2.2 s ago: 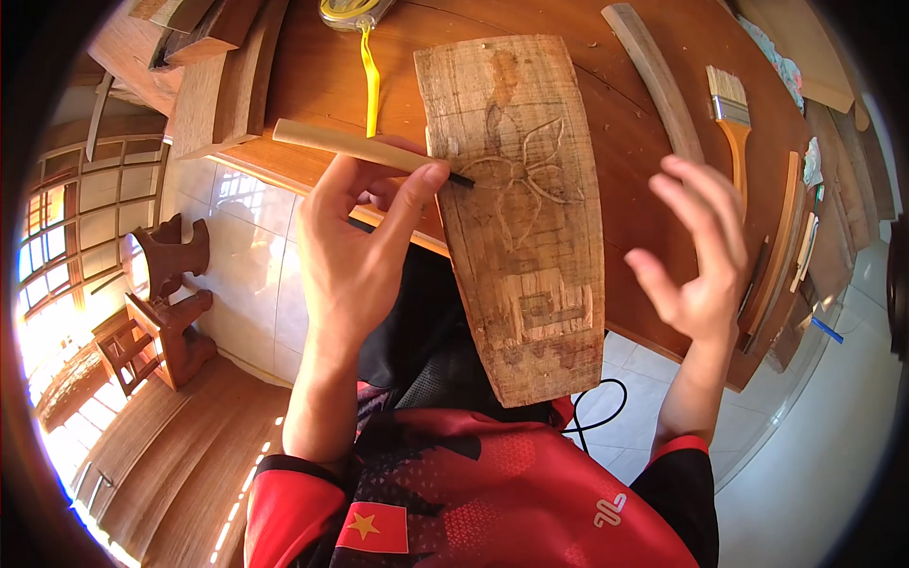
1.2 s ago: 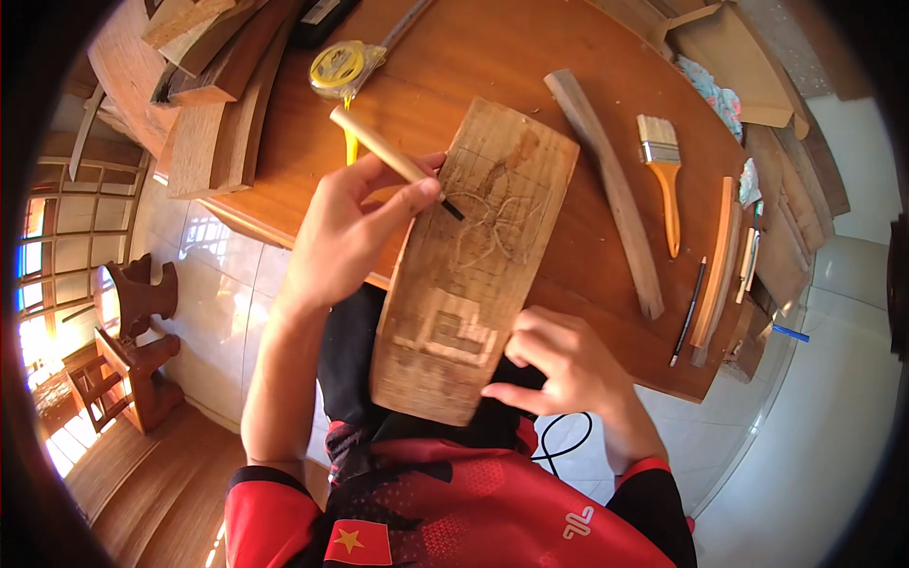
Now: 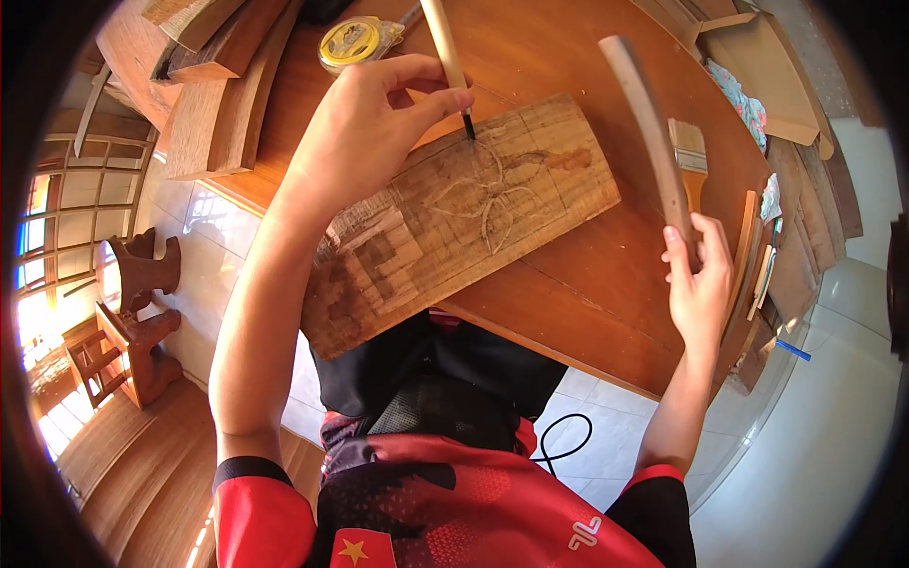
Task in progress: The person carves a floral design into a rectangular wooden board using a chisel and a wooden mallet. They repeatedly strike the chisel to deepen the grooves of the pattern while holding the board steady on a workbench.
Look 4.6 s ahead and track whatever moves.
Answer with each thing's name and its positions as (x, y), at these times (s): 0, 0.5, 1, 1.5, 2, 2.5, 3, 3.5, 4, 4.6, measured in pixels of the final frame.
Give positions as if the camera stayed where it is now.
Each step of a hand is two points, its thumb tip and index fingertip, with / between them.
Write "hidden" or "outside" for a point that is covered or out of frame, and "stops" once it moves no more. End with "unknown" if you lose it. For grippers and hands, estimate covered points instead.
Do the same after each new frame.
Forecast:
chisel with pale wooden handle: (447, 57) (470, 65) (472, 70) (469, 76) (485, 94) (487, 98) (489, 102) (482, 103) (489, 111) (484, 118)
long wooden stick mallet: (663, 153) (699, 129) (697, 84) (673, 49) (663, 56) (676, 68) (681, 80) (683, 81) (679, 88) (681, 89)
left hand: (462, 101)/(448, 90) (477, 101)/(457, 94) (478, 101)/(455, 93) (478, 109)/(458, 94) (495, 131)/(474, 118) (494, 131)/(473, 120) (497, 135)/(474, 126) (495, 134)/(469, 125) (498, 145)/(474, 136) (493, 150)/(472, 141)
right hand: (671, 230)/(685, 224) (702, 187)/(713, 167) (701, 100)/(698, 75) (682, 52)/(681, 58) (669, 61)/(677, 74) (685, 72)/(691, 87) (685, 84)/(689, 100) (682, 76)/(676, 90) (683, 95)/(679, 107) (674, 75)/(674, 92)

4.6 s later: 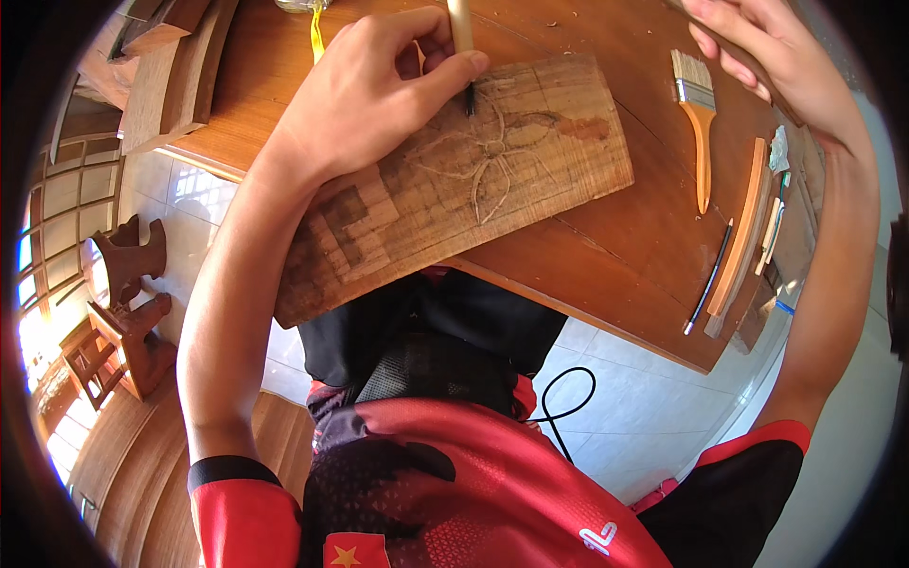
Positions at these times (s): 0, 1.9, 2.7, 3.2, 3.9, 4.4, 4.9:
carved wooden board: (452, 185) (452, 185) (452, 185) (439, 147) (431, 112) stops
chisel with pale wooden handle: (462, 33) (480, 43) (439, 34) (346, 106) outside outside outside
long wooden stick mallet: (689, 9) (693, 10) (713, 19) (628, 63) (661, 57) (678, 32) (746, 13)
left hand: (473, 64)/(449, 61) (464, 90)/(465, 57) (443, 59)/(433, 66) (382, 162)/(381, 158) (470, 24)/(443, 19) (484, 18)/(454, 17) (471, 12)/(440, 15)
right hand: outside/(682, 11) (704, 3)/(701, 22) (718, 10)/(716, 32) (655, 143)/(647, 138) (683, 142)/(674, 125) (687, 67)/(666, 53) outside

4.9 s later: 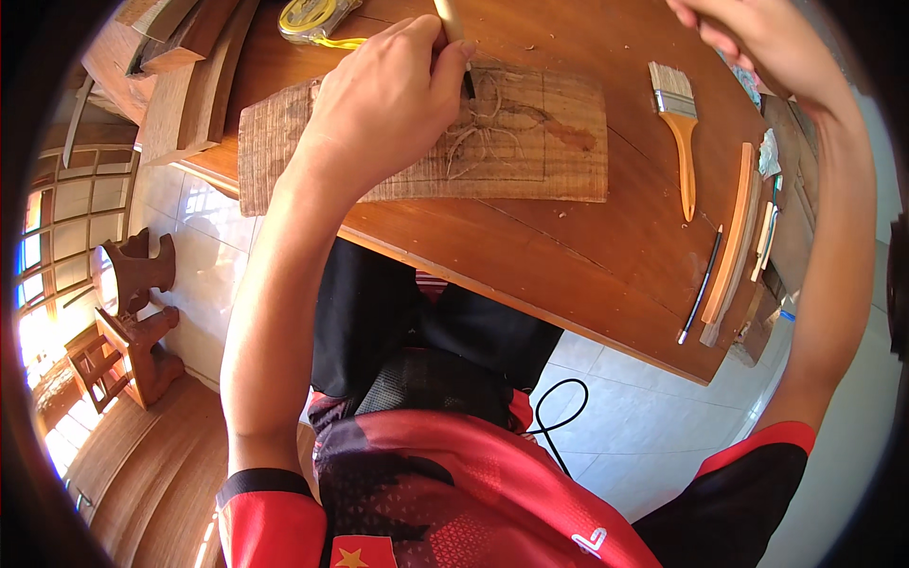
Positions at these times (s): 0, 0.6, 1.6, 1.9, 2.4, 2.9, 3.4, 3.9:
chisel with pale wooden handle: (452, 26) (469, 52) (471, 75) (471, 70) (470, 70) (474, 74) (470, 69) (439, 33)
long wooden stick mallet: (706, 17) (762, 39) (752, 32) (744, 36) (749, 31) (756, 33) (730, 23) (642, 58)
left hand: (459, 44)/(433, 47) (461, 41)/(439, 53) (452, 50)/(436, 55) (446, 59)/(427, 62) (457, 55)/(430, 60) (466, 55)/(441, 60) (449, 60)/(433, 60) (446, 57)/(433, 56)
right hand: outside outside outside outside outside outside outside/(679, 7) (655, 80)/(655, 106)

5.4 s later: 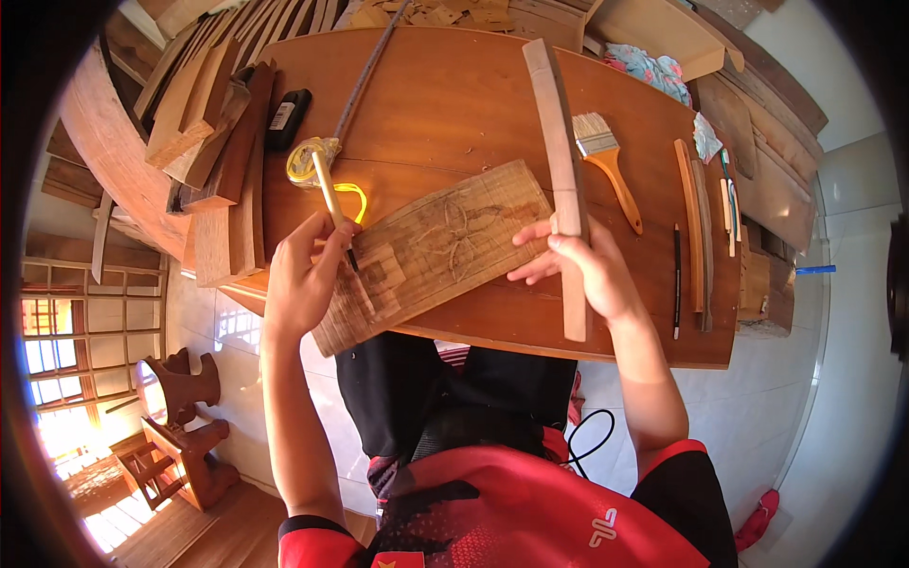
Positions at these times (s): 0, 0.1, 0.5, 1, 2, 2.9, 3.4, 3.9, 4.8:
carved wooden board: (432, 253) (444, 254) (469, 262) stops
chisel with pale wooden handle: (337, 213) (351, 223) (385, 242) (496, 94) (518, 115) (518, 119) (522, 124) (524, 134) (522, 133)
long wooden stick mallet: (565, 182) (581, 163) (564, 133) (575, 140) (569, 152) (565, 155) (575, 152) (626, 147) (631, 151)
left hand: (348, 225)/(346, 235) (361, 243)/(360, 251) (397, 266)/(402, 272) (492, 122)/(490, 127) (506, 140)/(504, 138) (507, 141)/(512, 142) (507, 143)/(511, 143) (511, 149)/(508, 140) (509, 149)/(515, 145)
right hand: (554, 234)/(536, 225) (565, 212)/(546, 208) (560, 169)/(545, 173) (570, 166)/(554, 164) (570, 160)/(551, 162) (564, 165)/(549, 164) (577, 162)/(562, 147) (632, 166)/(619, 149) (643, 167)/(632, 175)

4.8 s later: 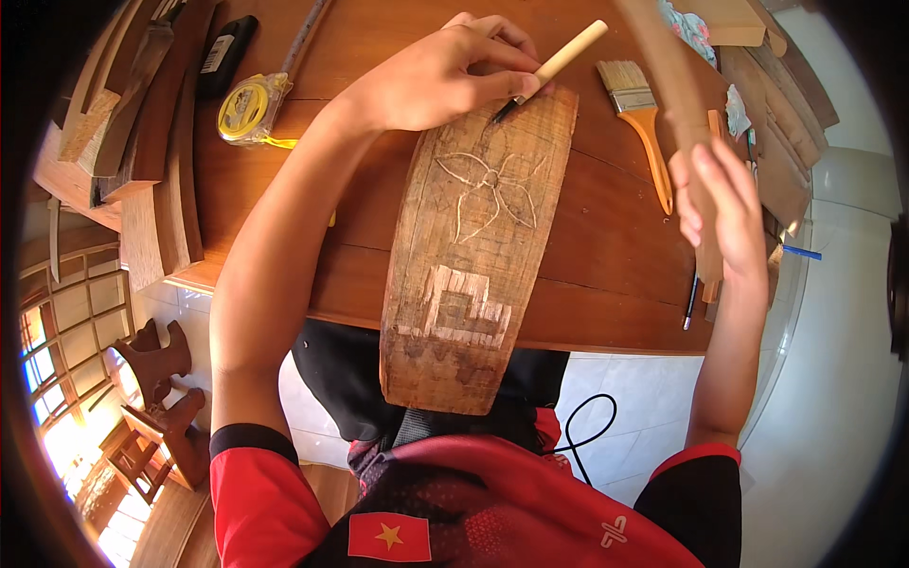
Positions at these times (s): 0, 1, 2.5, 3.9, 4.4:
long wooden stick mallet: (687, 121) (686, 138) (669, 137) stops
left hand: (531, 89)/(534, 84) (533, 97)/(536, 95) (529, 104)/(530, 105) (540, 86)/(521, 95) (536, 88)/(521, 91)
right hand: (701, 146)/(681, 149) (695, 192)/(666, 164) (687, 179)/(654, 157) (692, 162)/(661, 145) (695, 154)/(660, 137)

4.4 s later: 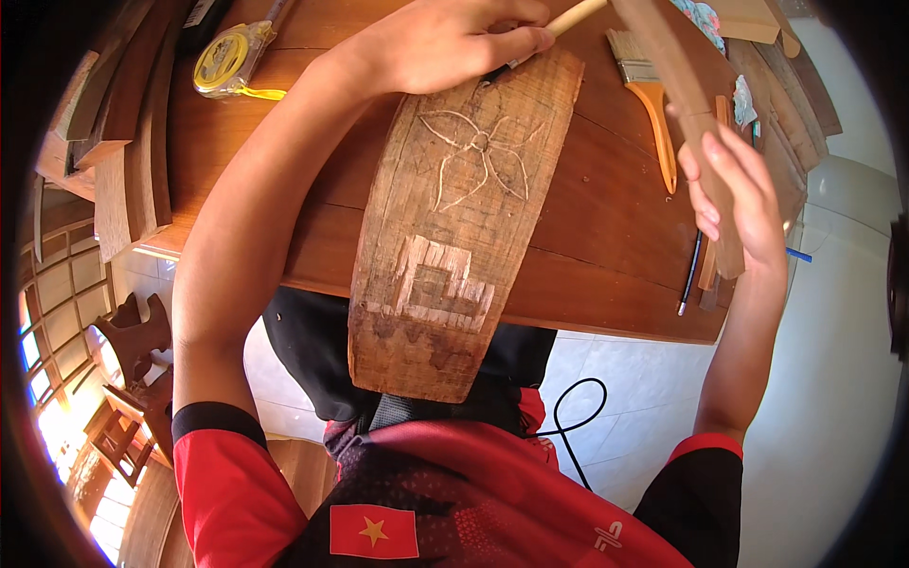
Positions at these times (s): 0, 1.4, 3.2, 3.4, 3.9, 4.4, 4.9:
chisel with pale wooden handle: (547, 33) (564, 38) (573, 56) stops
long wooden stick mallet: (693, 106) (694, 122) (711, 134) (686, 134) (680, 134) (677, 122) (679, 96)
left hand: (549, 38)/(531, 44) (555, 51)/(545, 51) (573, 68)/(552, 68) (565, 71)/(545, 68) unknown
right hand: (715, 131)/(676, 111) (704, 158)/(668, 140) (723, 178)/(693, 150) (718, 180)/(688, 166) (706, 174)/(677, 162) (678, 155)/(665, 147) (671, 123)/(665, 113)

